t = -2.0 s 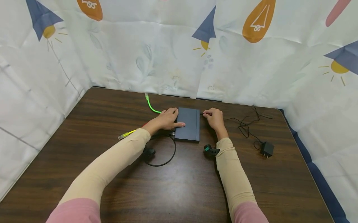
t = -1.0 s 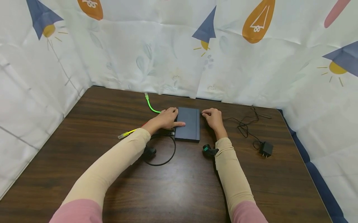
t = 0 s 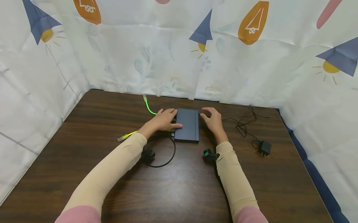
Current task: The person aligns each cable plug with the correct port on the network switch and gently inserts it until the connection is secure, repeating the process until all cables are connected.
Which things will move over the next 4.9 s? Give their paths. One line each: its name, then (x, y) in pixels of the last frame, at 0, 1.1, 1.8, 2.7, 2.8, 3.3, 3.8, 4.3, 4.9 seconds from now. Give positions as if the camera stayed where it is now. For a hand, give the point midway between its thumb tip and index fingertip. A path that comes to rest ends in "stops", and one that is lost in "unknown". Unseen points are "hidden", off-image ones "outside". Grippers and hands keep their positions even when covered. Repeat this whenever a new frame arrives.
yellow ethernet cable: (133, 133) (133, 133) (133, 133) (133, 133) (133, 133) (133, 133) (133, 133) (133, 133) (143, 130)
right hand: (196, 112) (194, 120) (193, 123) (186, 126) (185, 127) (182, 131) stops

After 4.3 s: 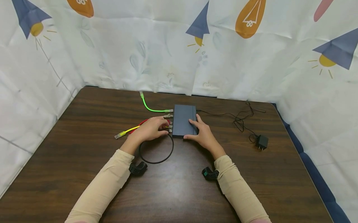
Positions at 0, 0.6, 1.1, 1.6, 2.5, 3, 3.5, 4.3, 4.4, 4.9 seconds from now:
right hand: (181, 128) (182, 128) (182, 128) (188, 122) (188, 130) stops

